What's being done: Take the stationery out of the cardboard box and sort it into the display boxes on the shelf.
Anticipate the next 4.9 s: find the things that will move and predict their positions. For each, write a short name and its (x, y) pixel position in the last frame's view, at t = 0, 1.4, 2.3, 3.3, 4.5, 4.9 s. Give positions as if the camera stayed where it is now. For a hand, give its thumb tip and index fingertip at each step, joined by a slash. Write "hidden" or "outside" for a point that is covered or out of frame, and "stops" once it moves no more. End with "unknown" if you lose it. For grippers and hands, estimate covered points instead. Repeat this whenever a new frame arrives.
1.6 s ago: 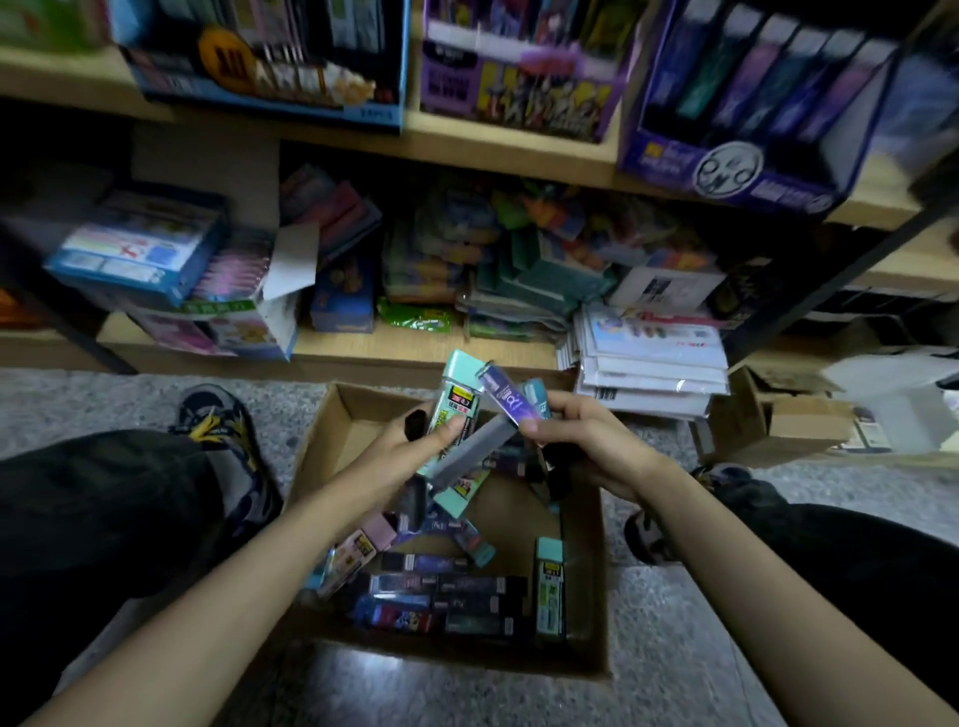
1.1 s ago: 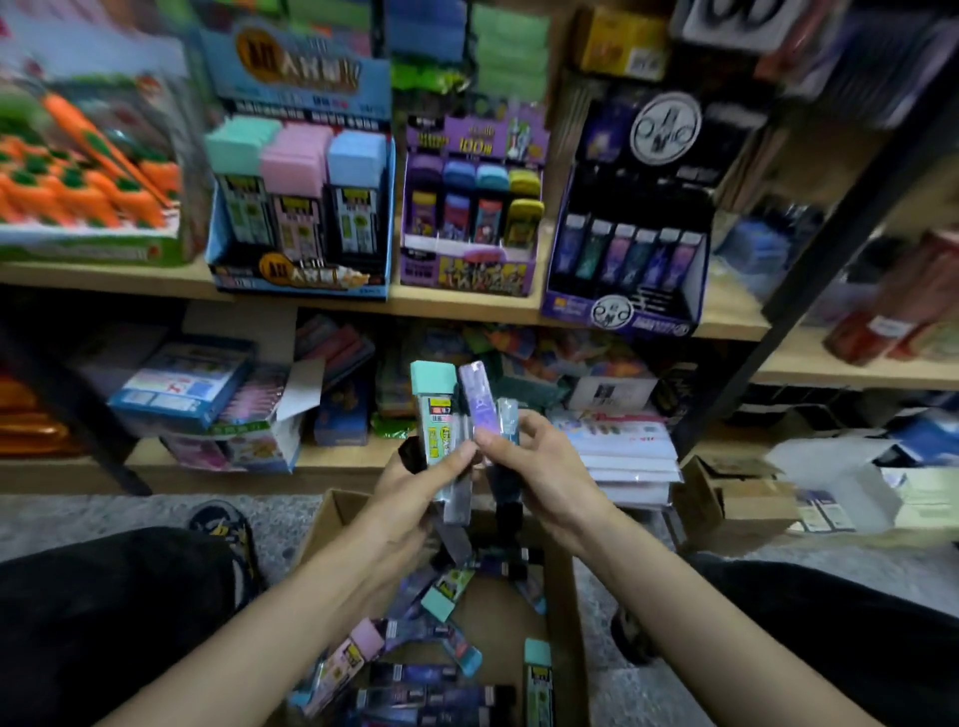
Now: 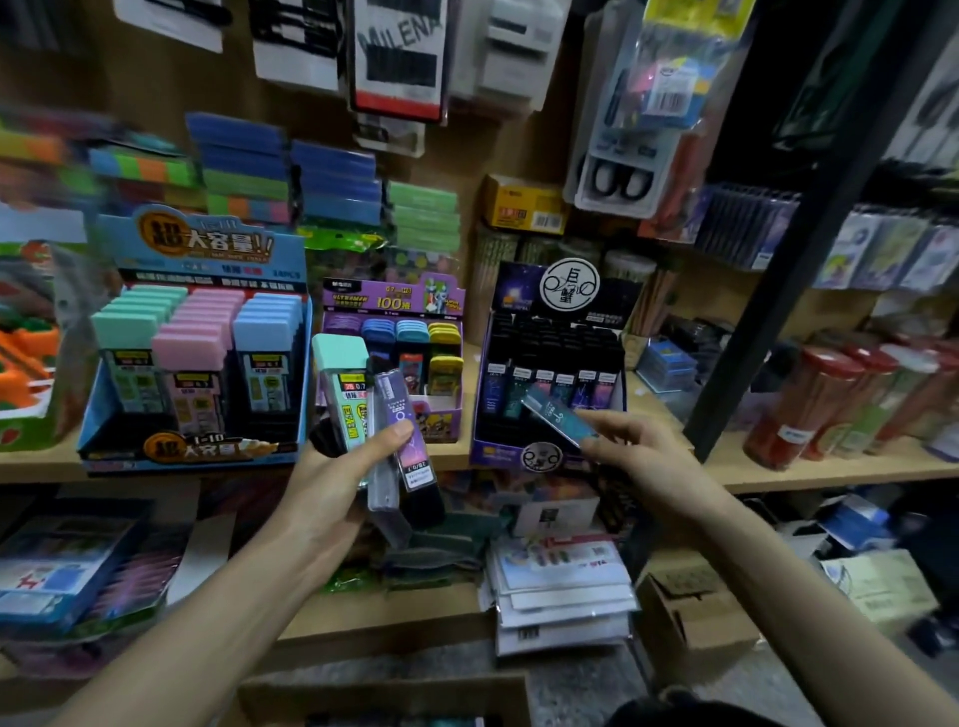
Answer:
wide lead case with mint cap: (346, 393) (394, 400) (428, 416) (441, 417) (353, 421) (339, 419)
slim teal lead tube: (560, 418) (583, 399) stops
slim purple-pink lead tube: (408, 445) (448, 460) (528, 441) (608, 396) (597, 405) (597, 405)
slim violet-blue lead tube: (382, 477) (423, 466) (454, 458) (465, 456) (381, 455) (379, 459)
slim purple lead tube: (367, 502) (375, 454) (409, 486) (436, 528) (350, 548) (330, 533)
left hand: (407, 430)/(393, 395) (455, 447)/(445, 414) (476, 472)/(461, 438) (456, 481)/(455, 499) (398, 477)/(396, 433) (380, 462)/(372, 431)
right hand: (577, 443)/(561, 414) (573, 372)/(585, 391) (552, 427)/(558, 428) (620, 374)/(612, 351) (368, 431)/(371, 440) (387, 422)/(385, 413)

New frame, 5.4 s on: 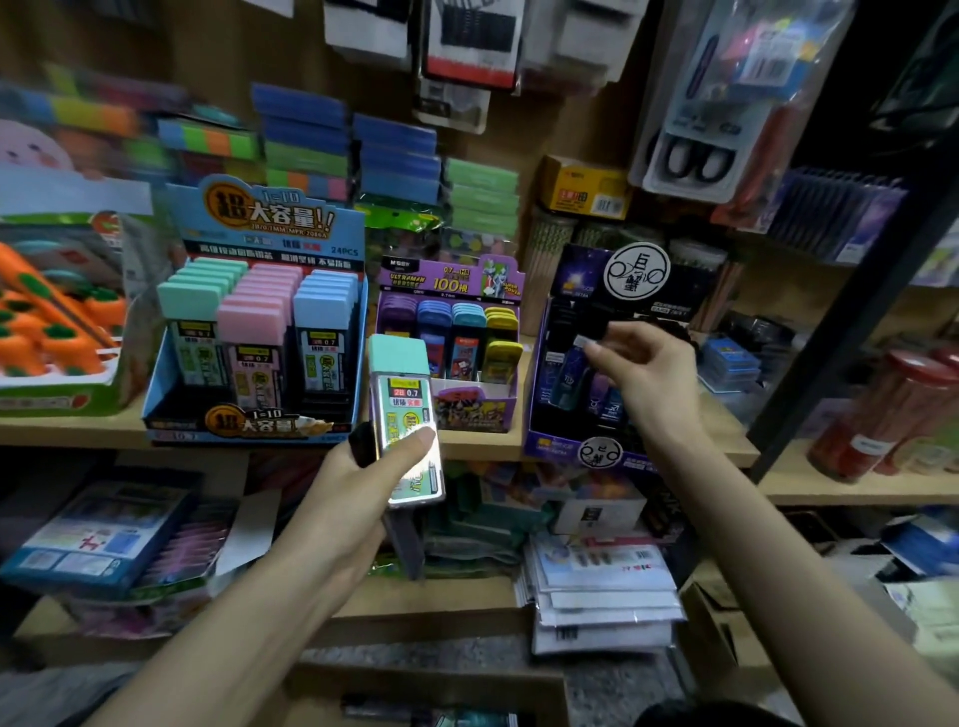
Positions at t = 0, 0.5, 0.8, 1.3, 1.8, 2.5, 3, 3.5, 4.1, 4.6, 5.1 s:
wide lead case with mint cap: (405, 420) (407, 426) (403, 422) (351, 418) (148, 293) (170, 336) (182, 337) (189, 344) stops
slim violet-blue lead tube: (571, 370) (552, 388) stops
slim purple lead tube: (394, 513) (392, 515) (381, 510) (307, 495) (54, 513) (96, 454) (105, 455) (212, 439) (569, 382) (582, 383) (575, 389)
left hand: (434, 429)/(431, 413) (430, 434)/(436, 413) (425, 438)/(428, 405) (358, 443)/(373, 414) (28, 385)/(20, 414) (44, 398)/(41, 371) (69, 401)/(61, 377) (193, 390)/(174, 368) (482, 410)/(491, 389) (473, 430)/(482, 382) (454, 451)/(469, 421)
right hand: (584, 341)/(594, 324) (558, 358)/(568, 337) (558, 357)/(571, 362) (348, 349)/(351, 340) (139, 240)/(164, 226) (155, 299)/(166, 267) (166, 297)/(190, 272) (199, 341)/(188, 347) (578, 339)/(579, 324) (602, 349)/(603, 331) (621, 350)/(620, 323)

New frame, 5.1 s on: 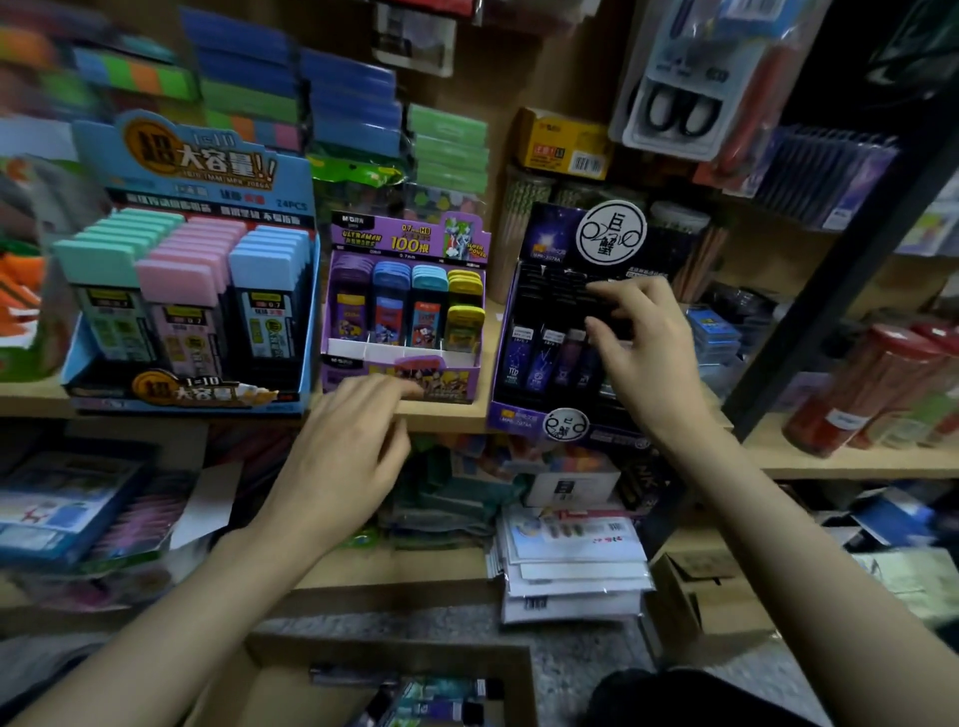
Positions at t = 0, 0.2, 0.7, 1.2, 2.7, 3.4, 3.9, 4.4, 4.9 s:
wide lead case with pink cap: hidden hidden hidden outside (327, 681) (369, 616) (394, 501) (401, 405) (397, 419)
slim dark blue lead tube: hidden hidden hidden outside (379, 667) (388, 706) (449, 502) (608, 332) (572, 358)
slim bright blue lead tube: hidden hidden hidden outside (348, 683) (413, 626) (428, 464) (433, 366) (431, 379)
left hand: (407, 421)/(425, 390) (378, 518)/(393, 478) outside outside (366, 662)/(352, 642) (403, 674)/(423, 612) (434, 503)/(438, 457) (429, 393)/(432, 360) (422, 406)/(427, 377)
right hand: (589, 315)/(589, 286) (557, 391)/(543, 375) outside outside outside/(366, 705) (441, 675)/(426, 637) (480, 446)/(483, 429) (624, 299)/(637, 283) (583, 331)/(595, 321)

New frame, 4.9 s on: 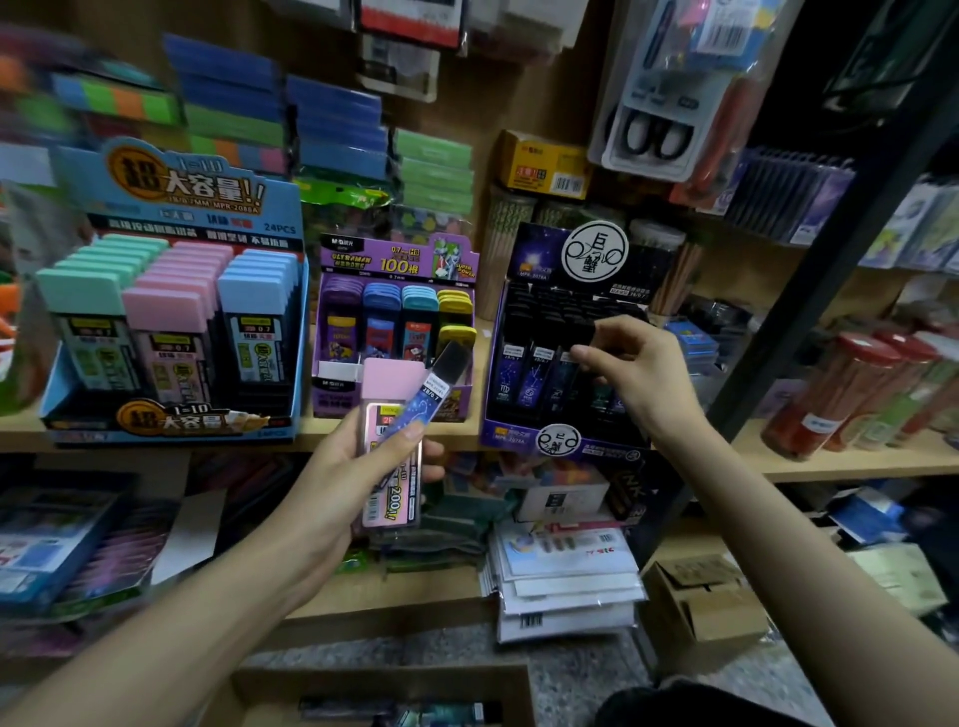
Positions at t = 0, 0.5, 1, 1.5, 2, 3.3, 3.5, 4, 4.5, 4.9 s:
wide lead case with pink cap: (393, 444) (403, 447) (435, 458) (474, 443) (483, 362) (442, 403) (450, 411) (396, 412) (184, 315) (151, 344)
slim bright blue lead tube: (426, 402) (438, 403) (541, 359) (715, 375) (676, 420) (580, 387) (577, 388) hidden hidden hidden
left hand: (419, 430)/(421, 400) (431, 433)/(432, 405) (463, 437)/(473, 421) (512, 431)/(518, 426) (514, 353)/(518, 343) (475, 390)/(470, 379) (483, 399)/(477, 384) (427, 409)/(426, 383) (84, 412)/(21, 354) (116, 433)/(54, 371)
right hand: (571, 350)/(583, 339) (591, 334)/(606, 336) (571, 341)/(562, 342) (752, 348)/(744, 353) (688, 389)/(696, 400) (597, 359)/(591, 350) (594, 357)/(594, 351) (439, 356)/(436, 338) (200, 268)/(200, 259) (142, 309)/(151, 291)

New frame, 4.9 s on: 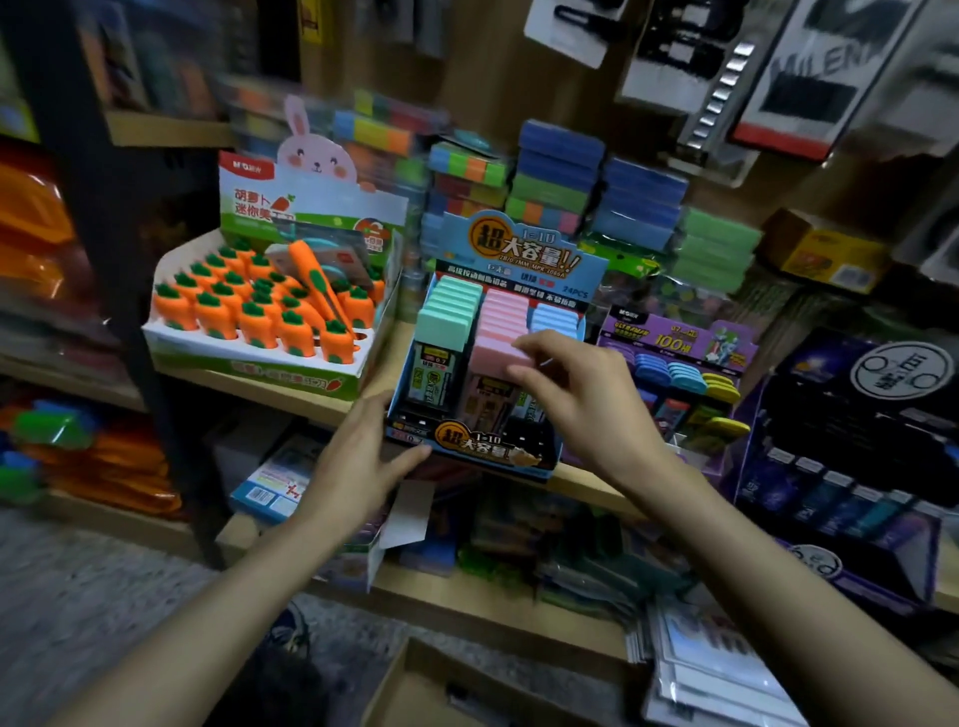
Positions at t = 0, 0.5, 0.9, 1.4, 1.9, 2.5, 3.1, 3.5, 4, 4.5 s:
left hand: (431, 440)/(394, 378) (415, 440)/(386, 385) (441, 629)/(441, 610) outside outside outside outside outside outside outside
right hand: (507, 364)/(507, 346) (504, 364)/(516, 348) (581, 581)/(577, 567) outside outside outside outside outside outside outside

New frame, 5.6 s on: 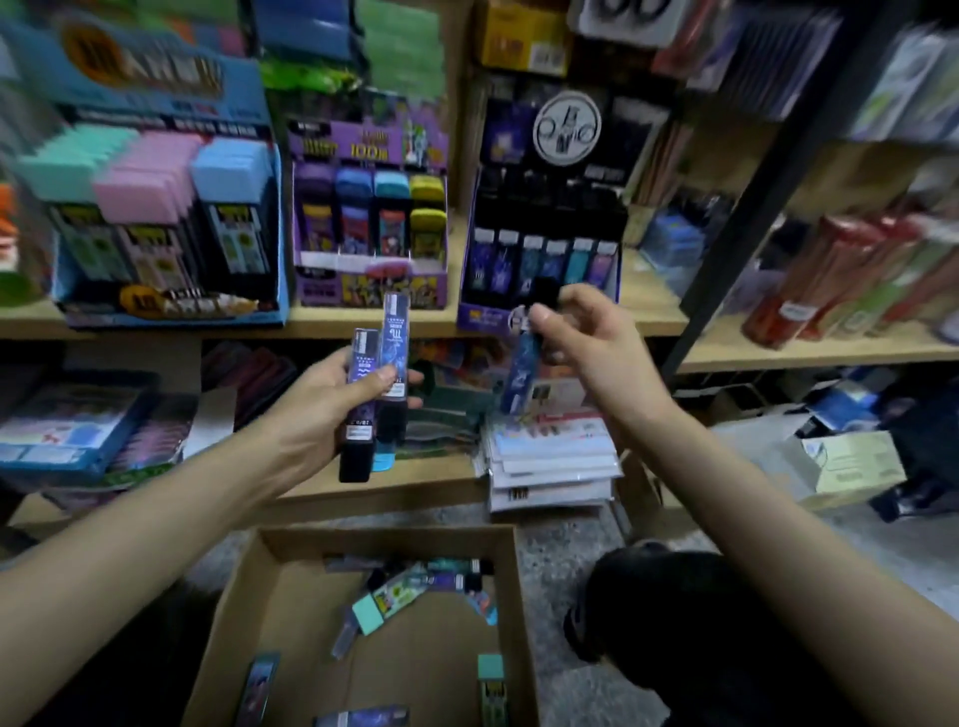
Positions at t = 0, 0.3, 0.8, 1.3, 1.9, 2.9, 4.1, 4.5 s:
slim dark teal lead tube: (526, 352) (580, 255) (574, 266) stops
slim blue galaxy lead tube: (394, 360) (387, 292) (396, 294) (395, 300) (387, 295) (604, 248) (596, 270) (586, 263)
slim indigo lead tube: (361, 405) (363, 344) (376, 344) (373, 351) (373, 350) (406, 374) (399, 344) (348, 297)
cartoon lead case with turquoise cap: (385, 444) (395, 388) (408, 389) (406, 398) (411, 396) (428, 387) (420, 349) (376, 302)
left hand: (394, 367)/(405, 353) (393, 310)/(401, 290) (403, 310)/(412, 289) (402, 315)/(410, 293) (403, 318)/(407, 295) (435, 337)/(442, 332) (418, 304)/(425, 289) (363, 259)/(372, 242)
right hand: (532, 312)/(538, 324) (591, 209)/(597, 213) (587, 230)/(584, 224) (580, 247)/(590, 246) (400, 340)/(414, 334) (629, 212)/(646, 191) (602, 230)/(608, 197) (374, 359)/(378, 362)

